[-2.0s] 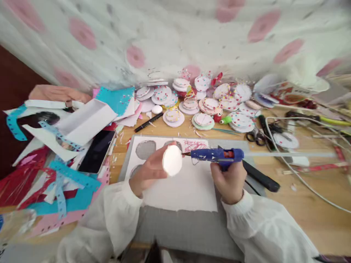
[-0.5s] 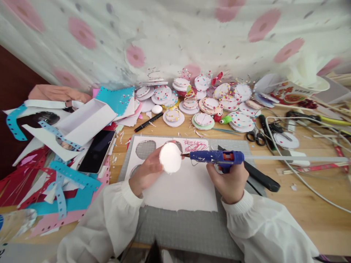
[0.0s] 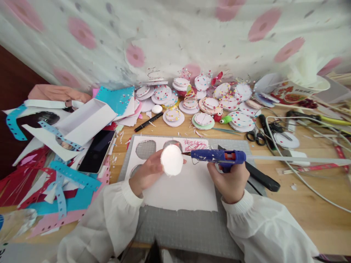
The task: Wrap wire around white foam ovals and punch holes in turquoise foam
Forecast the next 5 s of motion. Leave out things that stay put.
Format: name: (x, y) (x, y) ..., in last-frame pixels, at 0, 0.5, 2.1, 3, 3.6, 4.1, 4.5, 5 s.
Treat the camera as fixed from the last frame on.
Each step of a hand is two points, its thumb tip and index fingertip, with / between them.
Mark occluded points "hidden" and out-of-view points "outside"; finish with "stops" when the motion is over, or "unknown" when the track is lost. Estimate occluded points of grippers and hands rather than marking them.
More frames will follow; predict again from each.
white round foam piece: (172, 160) (174, 163) (155, 146) (159, 148) (158, 149) (161, 155) (170, 161) (178, 168)
blue hot glue gun: (222, 157) (223, 157) (302, 184) (308, 183) stops
thin curled silver wire: hidden hidden hidden hidden hidden (216, 149) (202, 177) (192, 182)
left hand: (163, 167)/(177, 148) (165, 168)/(180, 151) (154, 152)/(153, 134) (155, 152)/(158, 132) (154, 157)/(156, 132) (162, 173)/(160, 139) (178, 175)/(170, 148) (182, 182)/(176, 156)
right hand: (212, 161)/(220, 160) (213, 161)/(220, 158) (286, 183)/(307, 199) (196, 159)/(199, 155) (194, 148)/(196, 150) (197, 160)/(191, 158) (188, 193)/(179, 192) (186, 196)/(178, 192)

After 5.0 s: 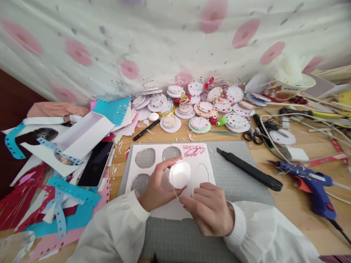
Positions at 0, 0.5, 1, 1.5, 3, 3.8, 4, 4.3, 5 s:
thin curled silver wire: (193, 188) (191, 190) (194, 191) (195, 189) (197, 188) (194, 188) (191, 189) (189, 190) (209, 183)
right hand: (188, 204)/(180, 201) (187, 208)/(179, 200) (189, 207)/(180, 201) (191, 207)/(182, 202) (194, 203)/(184, 201) (195, 204)/(184, 202) (194, 204)/(180, 199) (193, 205)/(180, 198) (202, 197)/(191, 193)

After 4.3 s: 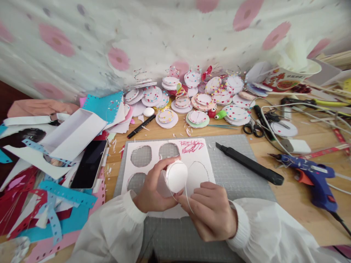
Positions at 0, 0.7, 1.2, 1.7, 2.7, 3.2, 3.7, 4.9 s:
thin curled silver wire: (186, 191) (208, 184) (194, 187) (190, 189) (184, 190) (184, 190) (186, 191) (188, 180)
left hand: (180, 192)/(174, 160) (179, 190)/(173, 159) (180, 189)/(174, 159) (181, 190)/(175, 160) (183, 193)/(177, 161) (179, 195)/(179, 163) (177, 197)/(181, 164) (178, 201)/(182, 165)
right hand: (192, 206)/(177, 200) (201, 199)/(189, 195) (192, 204)/(182, 199) (190, 205)/(179, 200) (189, 209)/(177, 202) (189, 209)/(178, 202) (190, 207)/(180, 206) (188, 203)/(179, 199)

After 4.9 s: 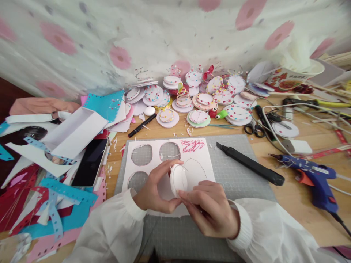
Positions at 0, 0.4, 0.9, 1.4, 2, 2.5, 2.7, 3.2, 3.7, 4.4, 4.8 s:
white round foam piece: (177, 180) (178, 181) (179, 179) (171, 167) (173, 168) (172, 170) (172, 170) (172, 170) (170, 169) (171, 168) (174, 171)
thin curled silver wire: (188, 179) (189, 179) (190, 176) (198, 177) (199, 176) (196, 180) (196, 180) (196, 182) (194, 181) (191, 183) (201, 174)
left hand: (178, 200)/(183, 164) (181, 201)/(183, 164) (181, 198)/(182, 162) (176, 186)/(171, 150) (167, 185)/(175, 154) (173, 171)/(173, 172) (173, 171)/(172, 173) (172, 171)/(173, 172) (170, 169)/(171, 171) (170, 167)/(169, 172) (161, 167)/(175, 176)
right hand: (188, 202)/(179, 198) (187, 202)/(179, 198) (189, 203)/(173, 190) (223, 197)/(208, 176) (189, 171)/(191, 165) (192, 169)/(189, 163) (194, 168)/(189, 163) (193, 171)/(187, 169) (192, 174)/(182, 167) (189, 174)/(186, 164) (186, 171)/(185, 172)

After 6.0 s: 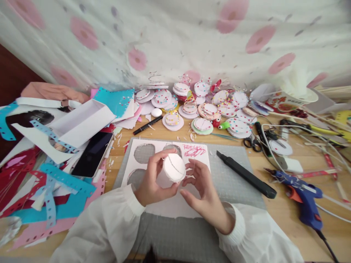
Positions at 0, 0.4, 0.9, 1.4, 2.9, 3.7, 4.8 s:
white round foam piece: (173, 169) (178, 172) (178, 172) (183, 174) (181, 174) stops
thin curled silver wire: (188, 175) (191, 175) (191, 174) (194, 172) (192, 177) (190, 180) (192, 183)
left hand: (179, 183)/(169, 155) (182, 191)/(176, 162) (180, 190)/(177, 161) (179, 189)/(180, 164) (176, 186)/(177, 167) (176, 186)/(178, 166) (173, 180)/(169, 158)
right hand: (181, 189)/(190, 163) (178, 187)/(185, 160) (180, 188)/(185, 159) (183, 185)/(185, 161) (183, 184)/(185, 164) (179, 185)/(183, 168) (192, 172)/(188, 163)

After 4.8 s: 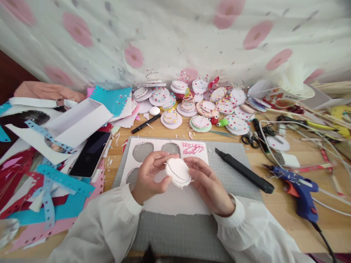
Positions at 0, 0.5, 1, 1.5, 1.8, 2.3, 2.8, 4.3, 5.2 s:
white round foam piece: (178, 172) (178, 173) (180, 176) (182, 177) (181, 180) (182, 186) (179, 172) stops
thin curled silver wire: (191, 180) (196, 188) (201, 194) (203, 199) (202, 202) (205, 208) (201, 190) (204, 196) (204, 193)
left hand: (172, 178)/(168, 156) (172, 178)/(171, 155) (173, 184)/(173, 163) (173, 188)/(173, 168) (173, 190)/(173, 168) (174, 190)/(175, 172) (172, 183)/(171, 165) (176, 189)/(175, 166) (175, 186)/(174, 163)
right hand: (190, 169)/(186, 161) (189, 170)/(185, 163) (189, 166)/(182, 166) (190, 167)/(185, 168) (189, 171)/(186, 176) (187, 173)/(186, 183) (187, 179)/(175, 173) (188, 182)/(181, 184) (189, 179)/(181, 178)

